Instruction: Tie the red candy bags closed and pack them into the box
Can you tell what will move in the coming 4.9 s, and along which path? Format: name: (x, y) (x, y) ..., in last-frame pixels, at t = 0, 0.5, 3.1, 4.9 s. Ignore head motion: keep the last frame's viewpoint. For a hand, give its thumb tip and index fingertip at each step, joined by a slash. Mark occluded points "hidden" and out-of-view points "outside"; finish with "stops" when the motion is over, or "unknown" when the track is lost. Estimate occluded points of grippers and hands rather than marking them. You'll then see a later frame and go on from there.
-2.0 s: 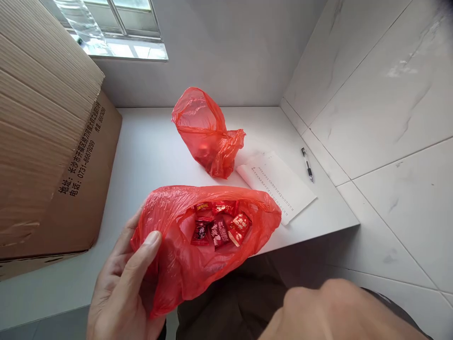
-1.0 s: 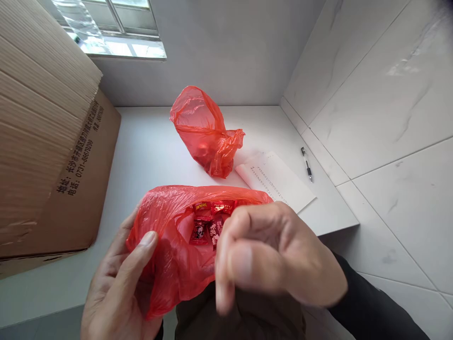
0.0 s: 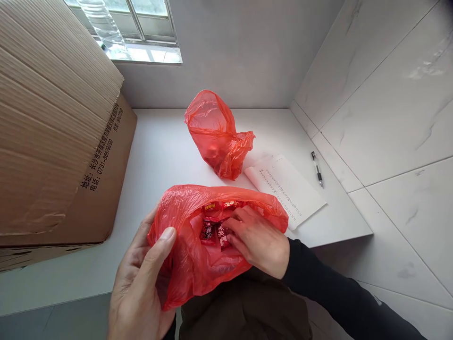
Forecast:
right hand: (230, 235)/(224, 232) (236, 240)/(230, 242) (251, 247)/(230, 235) (220, 221)/(217, 223)

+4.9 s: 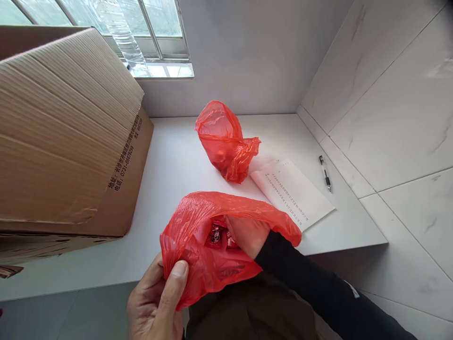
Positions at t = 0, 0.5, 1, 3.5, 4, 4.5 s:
red plastic candy bag: (219, 241) (216, 239) (228, 232) (246, 221) (247, 224) (255, 242)
left hand: (181, 266)/(180, 246) (175, 277)/(175, 257) (178, 290)/(177, 287) (187, 210)/(202, 224) (171, 192)/(187, 183) (253, 241)/(243, 269)
right hand: (227, 221)/(223, 223) (230, 223)/(232, 227) (271, 234)/(270, 214) (281, 220)/(269, 208) (317, 215)/(307, 208) (230, 261)/(220, 206)

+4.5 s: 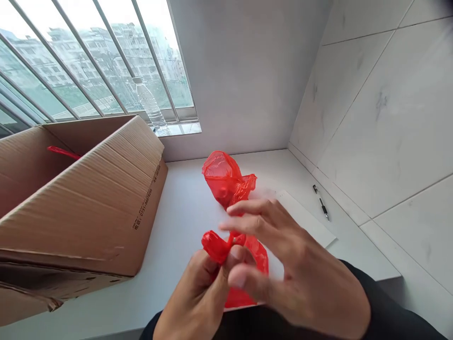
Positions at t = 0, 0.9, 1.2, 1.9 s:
red plastic candy bag: (244, 264) (235, 269) (235, 268) (240, 268)
left hand: (244, 265)/(239, 288) (211, 277)/(240, 259) (220, 268)/(237, 239) (231, 282)/(233, 251)
right hand: (227, 275)/(220, 239) (238, 237)/(225, 239) (235, 246)/(235, 250) (253, 250)/(251, 242)

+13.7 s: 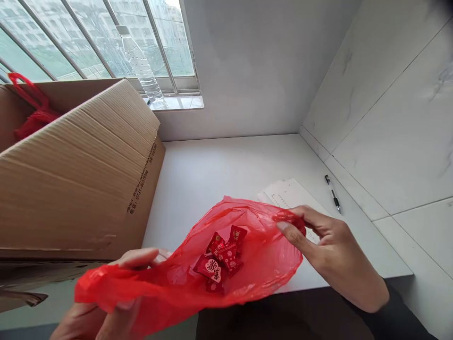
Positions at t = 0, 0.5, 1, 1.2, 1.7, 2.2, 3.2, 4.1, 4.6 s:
red plastic candy bag: (223, 260) (224, 266) (218, 259) (223, 259) (230, 274) (244, 265) (232, 262) (232, 263) (218, 257)
right hand: (283, 225)/(284, 235) (310, 207)/(300, 199) (289, 216)/(282, 220) (289, 293)/(267, 202) (283, 214)/(284, 248) (269, 241)/(265, 259) (238, 284)/(222, 225) (262, 226)/(269, 234) (227, 248)/(221, 222)

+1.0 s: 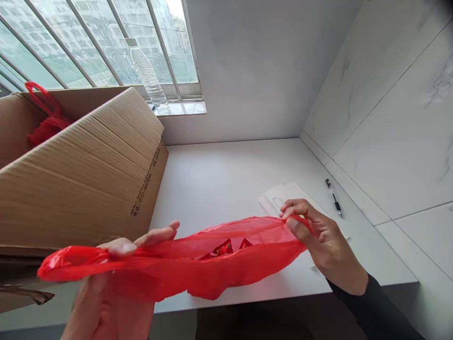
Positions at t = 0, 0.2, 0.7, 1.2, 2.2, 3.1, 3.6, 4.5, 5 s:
red plastic candy bag: (219, 260) (224, 260) (231, 274) (244, 266) (233, 263) (233, 265) (219, 259) (220, 262) (219, 283)
left hand: (95, 255)/(123, 254) (118, 245)/(135, 242) (169, 239)/(186, 249) (247, 260)/(235, 228) (238, 262)/(234, 258) (199, 274)/(204, 245) (221, 250)/(216, 226) (221, 254)/(214, 230) (184, 266)/(192, 247)
right hand: (288, 218)/(281, 222) (288, 294)/(267, 204) (282, 216)/(284, 250) (268, 243)/(265, 260) (239, 285)/(223, 227) (262, 229)/(269, 237) (228, 250)/(222, 225) (228, 261)/(219, 238) (253, 255)/(250, 272)

